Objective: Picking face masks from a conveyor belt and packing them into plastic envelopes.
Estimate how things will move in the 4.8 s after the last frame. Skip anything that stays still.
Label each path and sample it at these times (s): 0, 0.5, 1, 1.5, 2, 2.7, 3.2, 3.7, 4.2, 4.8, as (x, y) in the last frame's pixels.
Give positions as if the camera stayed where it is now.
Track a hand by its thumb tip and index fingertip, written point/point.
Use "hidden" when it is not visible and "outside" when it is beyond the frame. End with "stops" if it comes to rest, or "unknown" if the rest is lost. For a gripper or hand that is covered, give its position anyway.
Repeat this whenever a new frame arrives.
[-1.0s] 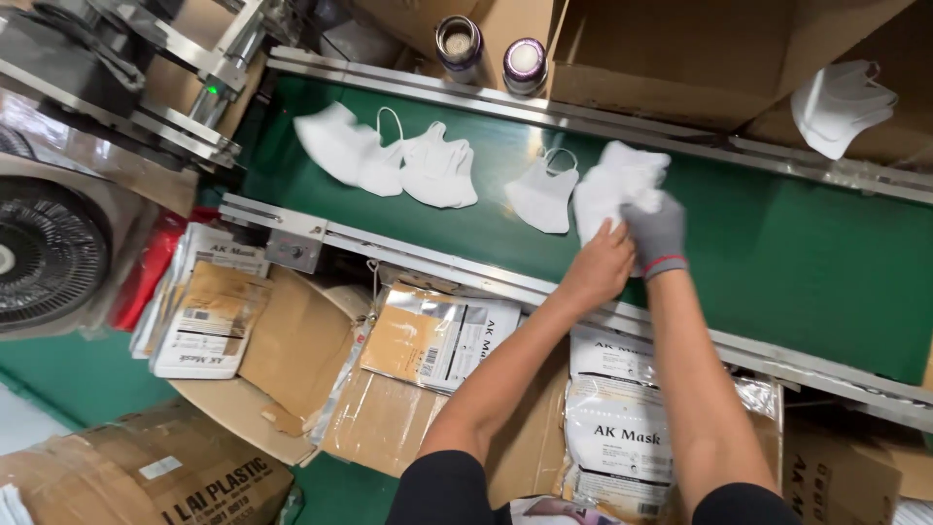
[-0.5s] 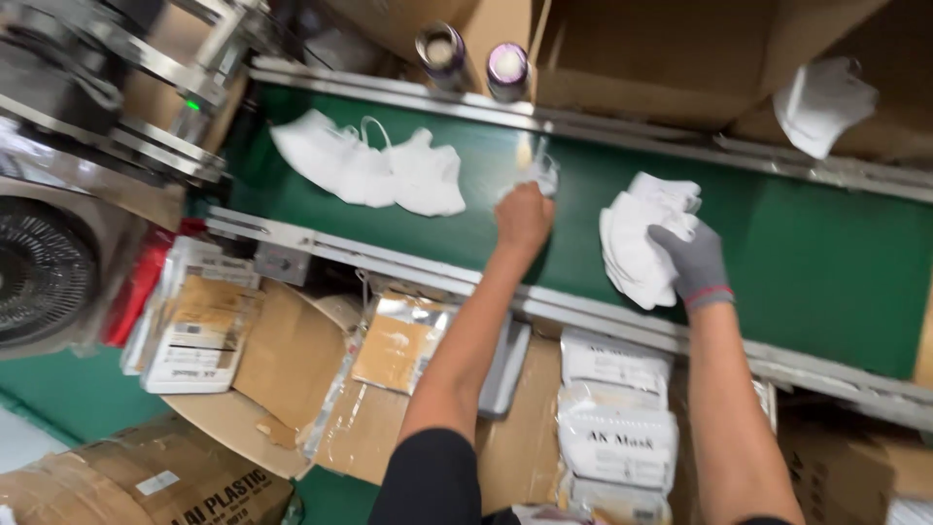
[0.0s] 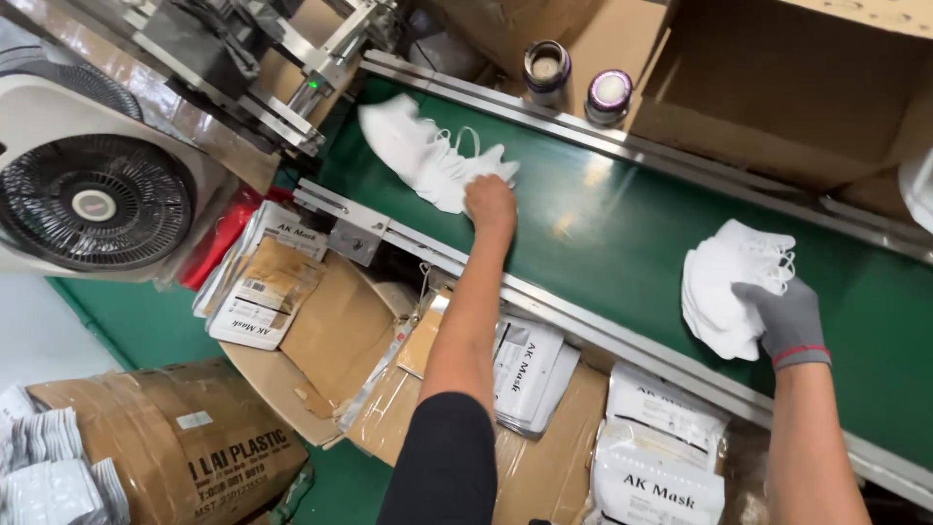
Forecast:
stack of white face masks: (733, 289) (611, 238) (637, 238) (627, 288) (767, 231) (675, 273) (916, 307) (615, 343) (566, 364) (604, 405)
AK Mask plastic envelope: (503, 362) (503, 362) (503, 362) (503, 362) (503, 362) (503, 362) (506, 322) (477, 363) (427, 464) outside
white folded face mask: (918, 190) (918, 190) (918, 190) (918, 190) outside outside stops
left hand: (524, 191)/(510, 185) (600, 267)/(588, 218) (616, 267)/(595, 211) (637, 291)/(636, 258) (747, 210)/(744, 201) (682, 262)/(683, 250) (537, 334)/(533, 331) (542, 344)/(539, 342) (523, 364)/(522, 360) (582, 406)/(599, 378)
right hand: (733, 282)/(742, 257) (629, 256)/(648, 210) (638, 274)/(658, 233) (632, 303)/(664, 244) outside (743, 277)/(750, 253) (715, 299)/(735, 280) (624, 356)/(621, 341) (582, 368)/(587, 359) (621, 395)/(622, 364)

